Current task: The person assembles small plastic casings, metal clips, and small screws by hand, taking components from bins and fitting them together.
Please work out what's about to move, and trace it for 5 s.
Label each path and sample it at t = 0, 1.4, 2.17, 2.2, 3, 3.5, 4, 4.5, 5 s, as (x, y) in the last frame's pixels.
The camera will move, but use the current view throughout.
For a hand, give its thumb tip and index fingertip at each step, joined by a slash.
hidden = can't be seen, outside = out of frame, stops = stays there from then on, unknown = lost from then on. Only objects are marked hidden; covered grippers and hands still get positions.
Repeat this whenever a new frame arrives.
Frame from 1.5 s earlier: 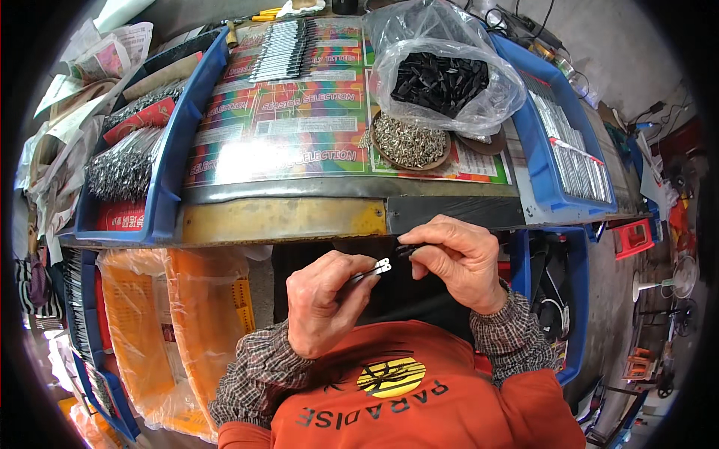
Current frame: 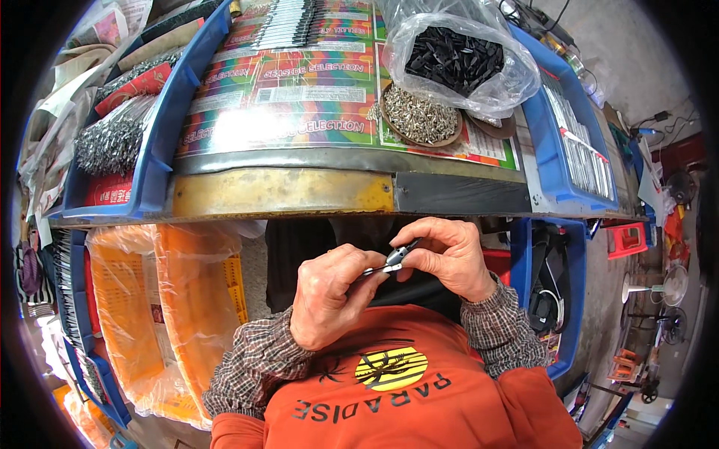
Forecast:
flat silver metal clip: (382, 269) (379, 292) (380, 289) (380, 289) (379, 279) (375, 259) (358, 246) (361, 250) (367, 262)
small black plastic casing: (401, 253) (391, 287) (391, 286) (392, 285) (392, 275) (389, 255) (371, 241) (375, 245) (383, 255)
left hand: (380, 277)/(381, 262) (376, 298)/(375, 286) (376, 295)/(375, 284) (377, 295)/(376, 284) (377, 284)/(377, 272) (369, 265)/(371, 254) (354, 250)/(354, 241) (357, 255)/(358, 245) (366, 266)/(366, 254)
right hand: (403, 256)/(393, 242) (391, 293)/(388, 277) (391, 290)/(387, 279) (391, 289)/(387, 279) (394, 280)/(389, 266) (448, 186)/(448, 174) (433, 155)/(436, 144) (434, 151)/(440, 148) (403, 243)/(406, 236)

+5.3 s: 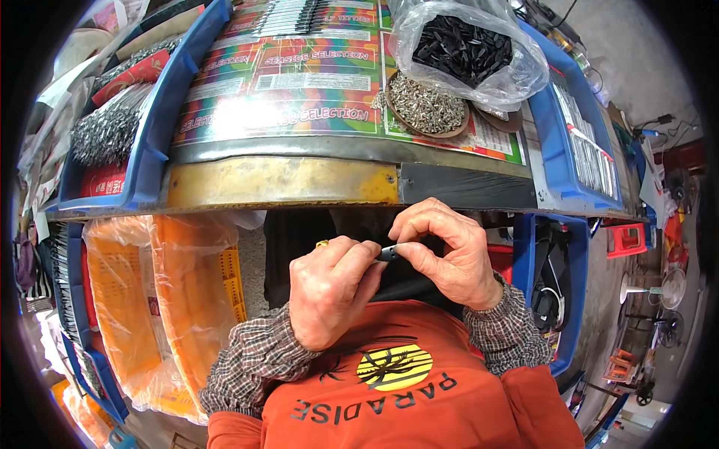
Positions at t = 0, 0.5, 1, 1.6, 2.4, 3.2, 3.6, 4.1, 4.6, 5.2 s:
flat silver metal clip: (376, 258) hidden hidden hidden hidden hidden hidden hidden hidden (361, 231)
small black plastic casing: (389, 253) (388, 251) (383, 248) (388, 244) (395, 242) (394, 246) (387, 243) (385, 245) (389, 241) (375, 225)
left hand: (373, 266)/(375, 252) (373, 263)/(375, 248) (367, 263)/(373, 247) (371, 259)/(378, 241) (372, 258)/(379, 241) (371, 261)/(379, 242) (372, 257)/(377, 240) (370, 257)/(375, 242) (377, 253)/(380, 236) (356, 241)/(357, 226)
right hand: (399, 248)/(404, 239) (397, 247)/(401, 239) (392, 255)/(393, 241) (395, 245)/(402, 237) (390, 245)/(384, 243) (391, 247)/(382, 243) (387, 239)/(380, 239) (391, 237)/(384, 241) (388, 233)/(386, 235) (445, 148)/(451, 134)

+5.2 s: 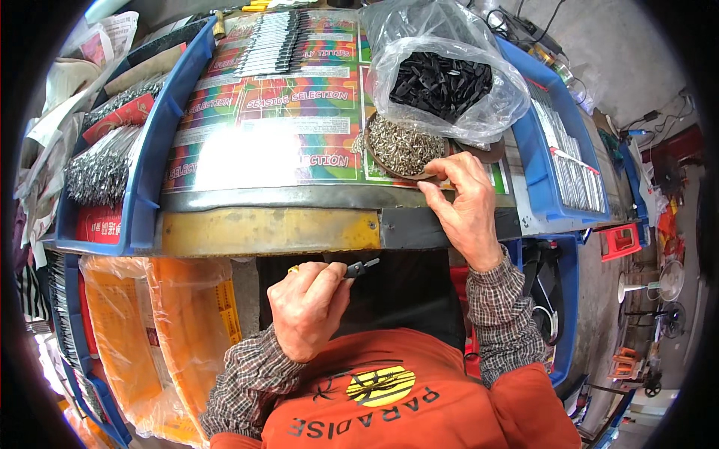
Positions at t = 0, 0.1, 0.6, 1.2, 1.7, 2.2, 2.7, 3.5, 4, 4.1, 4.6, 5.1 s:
flat silver metal clip: (346, 274) (344, 274) (346, 275) (351, 290) (361, 293) hidden hidden hidden hidden hidden hidden (362, 294)
small black plastic casing: (359, 267) (357, 268) (360, 270) (368, 282) (372, 288) (367, 287) (368, 281) (369, 284) (370, 283) (369, 283) (367, 285) (373, 289)
tiny silver screw: hidden hidden hidden (394, 253) (377, 289) (371, 287) hidden hidden hidden hidden hidden hidden
left hand: (342, 283)/(342, 270) (341, 282)/(339, 270) (342, 282)/(343, 272) (351, 297)/(349, 286) (359, 303)/(357, 289) (353, 299)/(355, 286) (353, 293)/(355, 282) (355, 294)/(358, 282) (357, 293)/(360, 280) (358, 291)/(361, 280) (359, 293)/(360, 283) (359, 297)/(359, 288)
right hand: (426, 185)/(431, 171) (422, 184)/(429, 170) (415, 180)/(426, 176) (401, 249)/(405, 244) (382, 291)/(388, 283) (378, 293)/(379, 284) (375, 287)/(379, 279) (373, 280)/(366, 270) (373, 271)/(367, 271) (368, 274)/(366, 272) (369, 273)/(365, 273) (377, 281)/(367, 280)

